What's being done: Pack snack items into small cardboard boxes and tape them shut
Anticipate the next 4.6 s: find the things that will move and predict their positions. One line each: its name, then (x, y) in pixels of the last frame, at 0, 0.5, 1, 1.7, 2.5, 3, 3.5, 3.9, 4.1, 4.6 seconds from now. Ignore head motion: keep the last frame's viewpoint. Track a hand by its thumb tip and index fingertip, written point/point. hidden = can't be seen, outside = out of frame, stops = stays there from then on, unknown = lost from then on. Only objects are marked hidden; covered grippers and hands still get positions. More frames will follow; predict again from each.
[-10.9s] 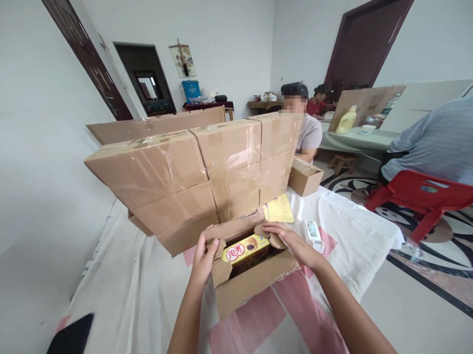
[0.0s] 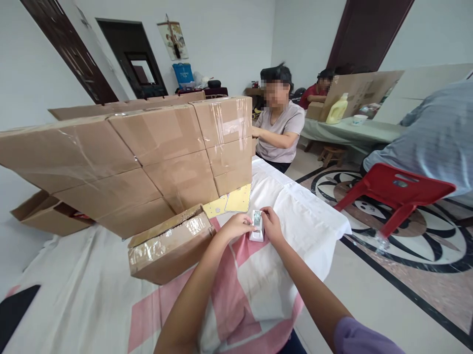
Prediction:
left hand: (258, 230)/(253, 226) (264, 227)/(246, 228) (265, 226)/(250, 228) (263, 236)/(251, 240) (261, 240)/(252, 243) (265, 238)/(251, 243) (262, 242)/(248, 247) (262, 239)/(259, 246) (262, 240)/(259, 246) (260, 244)/(255, 251)

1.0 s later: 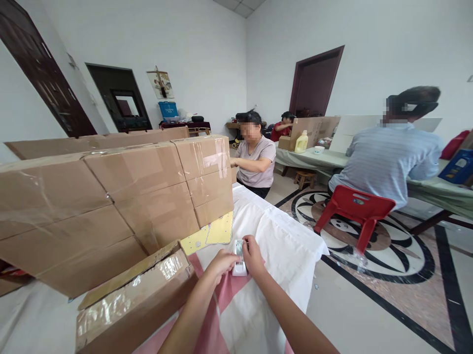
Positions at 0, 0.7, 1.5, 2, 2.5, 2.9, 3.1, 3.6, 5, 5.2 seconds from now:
small taped cardboard box: (137, 305) (137, 305) (137, 305) (137, 305) (137, 305) (137, 305) (137, 305) (137, 305) (138, 301) (145, 296)
left hand: (246, 257)/(232, 260) (244, 268)/(233, 275) (243, 273)/(234, 279) (247, 271)/(234, 279) (244, 276)/(230, 284) (244, 271)/(242, 281) (244, 273)/(242, 281) (243, 278)/(238, 288) (132, 301)/(135, 281) (133, 307)/(135, 285)
right hand: (244, 241)/(242, 242) (246, 240)/(243, 243) (246, 241)/(242, 242) (245, 240)/(242, 242) (245, 241)/(241, 241) (245, 241)/(241, 241) (244, 241)/(242, 241) (244, 241)/(241, 241) (140, 278)/(143, 281) (143, 277)/(147, 276)

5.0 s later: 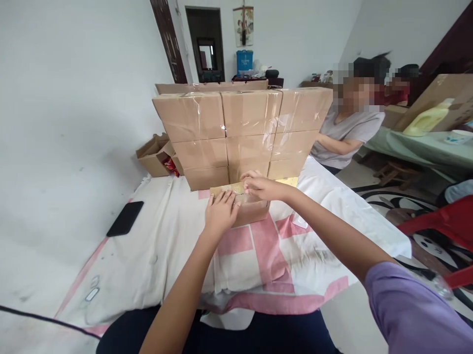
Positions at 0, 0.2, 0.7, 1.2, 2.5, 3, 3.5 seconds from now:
small taped cardboard box: (241, 204) (242, 204) (242, 202) (241, 203) (243, 209) (368, 219) (325, 165)
left hand: (238, 202)/(236, 193) (238, 205)/(236, 195) (244, 208)/(237, 193) (244, 208)/(243, 195) (243, 217)/(255, 210) unknown
right hand: (247, 190)/(247, 193) (241, 192)/(242, 193) (242, 181)/(245, 186) (241, 190)/(241, 193) (274, 232)/(273, 192) (394, 247)/(442, 226) (296, 175)/(321, 152)

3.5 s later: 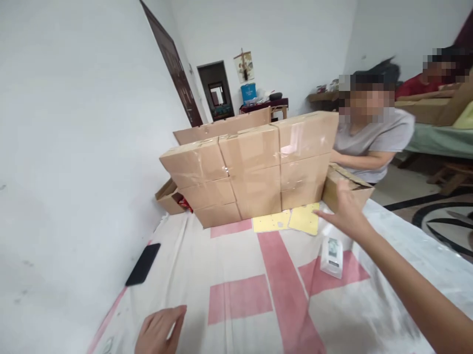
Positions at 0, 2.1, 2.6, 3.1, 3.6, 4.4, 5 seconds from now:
small taped cardboard box: (171, 198) hidden (274, 261) (272, 268) (253, 287) (272, 281) (269, 280)
red snack bag: (184, 205) (234, 308) (266, 319) outside (235, 276) (265, 289) (265, 289)
right hand: (310, 210)/(335, 180) (195, 338)/(189, 338) (281, 333)/(262, 299) outside (249, 291)/(237, 264) (282, 239)/(277, 229) (326, 274)/(298, 255)

